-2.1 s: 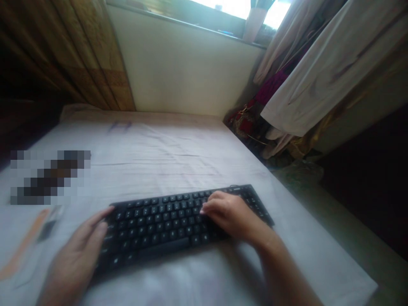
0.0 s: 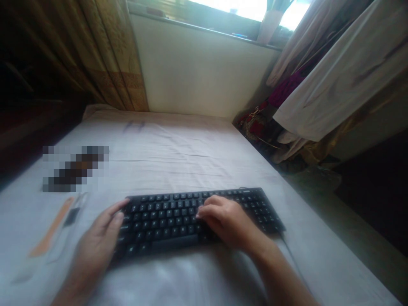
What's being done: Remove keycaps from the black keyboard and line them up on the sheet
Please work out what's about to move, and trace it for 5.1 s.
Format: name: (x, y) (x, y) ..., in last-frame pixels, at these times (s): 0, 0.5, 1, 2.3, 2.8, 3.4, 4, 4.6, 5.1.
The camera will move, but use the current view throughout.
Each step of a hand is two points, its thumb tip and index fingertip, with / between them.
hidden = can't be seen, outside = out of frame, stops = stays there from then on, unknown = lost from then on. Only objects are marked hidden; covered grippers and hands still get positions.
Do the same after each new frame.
small white tissue wad: (198, 214) (199, 200) (191, 207) (184, 223) (174, 205) (174, 228) (164, 218) (160, 218) (156, 220)
left hand: (120, 213)/(125, 203) (115, 211)/(121, 203) (115, 211)/(122, 203) (117, 211)/(124, 202) (114, 211)/(124, 202) (113, 211)/(124, 202) (112, 211)/(125, 201) (107, 211)/(124, 201) (106, 210)/(122, 201)
right hand: (203, 214)/(198, 219) (201, 202)/(199, 205) (195, 207)/(192, 209) (188, 223)/(185, 228) (178, 205)/(175, 209) (178, 226)/(174, 232) (168, 218)/(165, 222) (164, 223)/(159, 228) (161, 221)/(156, 225)

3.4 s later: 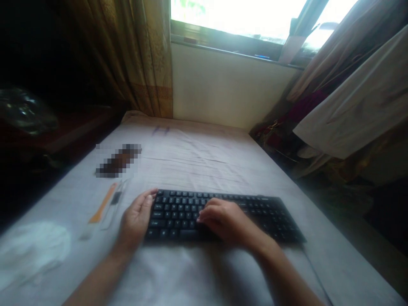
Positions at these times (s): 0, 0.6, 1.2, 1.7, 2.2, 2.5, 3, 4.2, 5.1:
small white tissue wad: (199, 218) (190, 209) (188, 207) (183, 210) (178, 209) (177, 202) (173, 225) (158, 198) (169, 232)
left hand: (151, 196)/(155, 191) (150, 196)/(156, 191) (147, 195)/(155, 191) (147, 193)/(154, 190) (147, 193)/(154, 190) (146, 193)/(155, 190) (146, 195)/(151, 187) (151, 204)/(153, 193) (150, 204)/(150, 193)
right hand: (203, 217)/(198, 222) (194, 209)/(190, 212) (192, 212)/(187, 215) (187, 211)/(182, 214) (182, 210)/(178, 214) (181, 203)/(177, 206) (179, 225)/(172, 231) (163, 199)/(158, 202) (174, 236)/(169, 239)

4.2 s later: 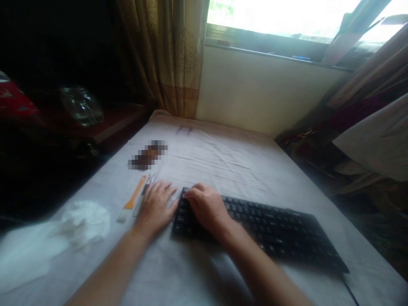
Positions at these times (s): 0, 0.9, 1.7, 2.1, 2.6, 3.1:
small white tissue wad: (185, 195) (195, 229) (239, 235) (259, 237) (237, 239) (258, 235)
right hand: (189, 196)/(184, 198) (200, 234)/(195, 236) (247, 241)/(238, 241) (271, 242)/(259, 241) (242, 246)/(235, 248) (265, 240)/(257, 242)

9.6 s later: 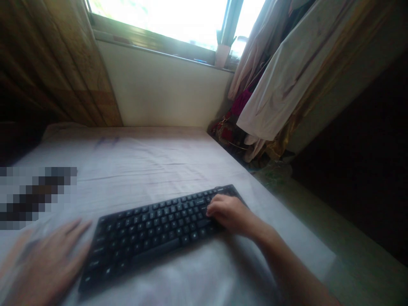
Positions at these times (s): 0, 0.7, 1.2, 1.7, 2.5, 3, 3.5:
small white tissue wad: (208, 211) (204, 207) (203, 200) (190, 188) (153, 231) (151, 242) (157, 230)
left hand: (81, 238)/(87, 224) (84, 237)/(88, 223) (87, 239)/(88, 223) (89, 238)/(90, 224) (88, 246)/(93, 229) (86, 249)/(92, 231) (88, 248)/(95, 232)
right hand: (215, 211)/(208, 217) (206, 206)/(205, 209) (204, 201)/(201, 203) (192, 188)/(189, 188) (165, 234)/(154, 239) (156, 241)/(153, 238) (163, 230)/(160, 229)

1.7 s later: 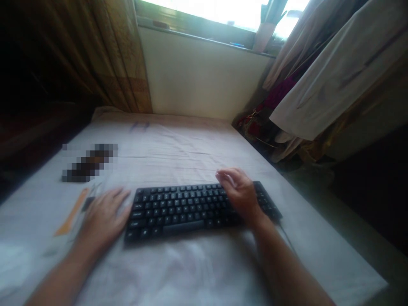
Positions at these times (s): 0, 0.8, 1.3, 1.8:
small white tissue wad: (219, 175) (183, 207) (180, 217) (186, 207)
left hand: (127, 203)/(127, 192) (127, 209)/(130, 197) stops
right hand: (221, 175)/(217, 175) (193, 211)/(184, 214) (184, 217)/(181, 214) (191, 208)/(188, 207)

